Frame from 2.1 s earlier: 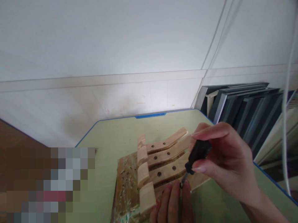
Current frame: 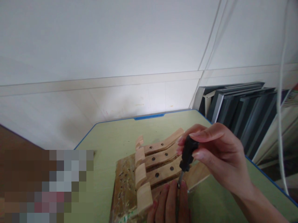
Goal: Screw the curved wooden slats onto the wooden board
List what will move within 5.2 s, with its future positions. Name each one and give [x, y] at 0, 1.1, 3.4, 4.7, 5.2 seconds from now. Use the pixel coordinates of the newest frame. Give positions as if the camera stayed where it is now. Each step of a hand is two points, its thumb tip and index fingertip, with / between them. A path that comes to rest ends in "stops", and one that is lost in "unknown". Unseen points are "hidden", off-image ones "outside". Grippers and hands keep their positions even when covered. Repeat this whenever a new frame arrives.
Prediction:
right hand: [194, 156]/[197, 142] [196, 158]/[197, 145] [189, 156]/[187, 140] [194, 160]/[194, 150] [194, 163]/[189, 148]

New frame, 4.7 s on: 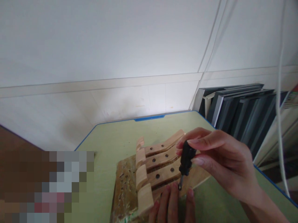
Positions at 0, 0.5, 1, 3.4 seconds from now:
right hand: [194, 161]/[194, 151] [194, 164]/[190, 149] [196, 156]/[199, 145] [196, 152]/[204, 145]

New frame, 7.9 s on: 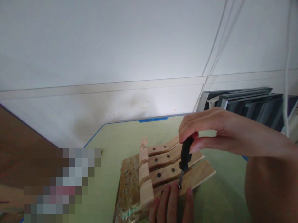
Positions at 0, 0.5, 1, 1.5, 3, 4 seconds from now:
right hand: [188, 151]/[181, 149] [176, 144]/[190, 146] [173, 143]/[194, 144] [196, 148]/[182, 149] [199, 157]/[181, 157] [180, 149]/[196, 149]

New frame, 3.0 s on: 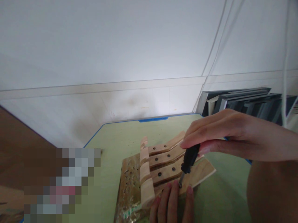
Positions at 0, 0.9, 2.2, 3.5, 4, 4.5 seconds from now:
small black screw: [180, 186] [185, 185] [184, 184] [182, 180] [185, 180] [186, 181]
right hand: [201, 153]/[183, 154] [181, 146]/[197, 147] [188, 147]/[182, 147] [187, 154]/[183, 151] [177, 153]/[202, 151] [178, 157]/[182, 160]

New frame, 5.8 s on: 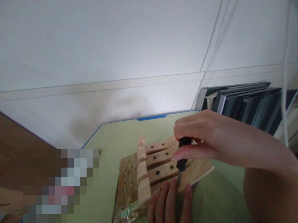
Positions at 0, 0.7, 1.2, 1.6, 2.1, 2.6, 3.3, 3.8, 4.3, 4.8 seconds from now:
black-handled screwdriver: [182, 160] [181, 162] [184, 162] [186, 165] [183, 162] [183, 162] [189, 164] [185, 161] stops
right hand: [170, 156]/[189, 151] [188, 153]/[172, 155] [181, 168]/[181, 157] [175, 155]/[201, 155] [191, 150]/[181, 158] [187, 153]/[174, 154] [175, 152]/[203, 151] [182, 160]/[177, 158] [188, 162]/[183, 153] [172, 167]/[193, 154]

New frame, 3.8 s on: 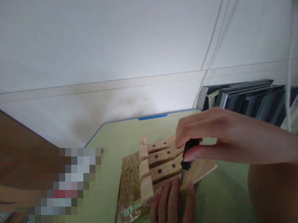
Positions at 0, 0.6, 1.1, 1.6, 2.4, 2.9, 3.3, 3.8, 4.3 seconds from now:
left hand: [183, 197]/[190, 187] [182, 195]/[190, 187] [195, 180]/[188, 167] unknown
right hand: [184, 158]/[179, 157] [191, 160]/[185, 152] [175, 165]/[195, 152] [178, 148]/[176, 149] [185, 166]/[185, 158] [178, 153]/[191, 149] [177, 162]/[202, 152] [194, 150]/[181, 156] [194, 156]/[196, 156]

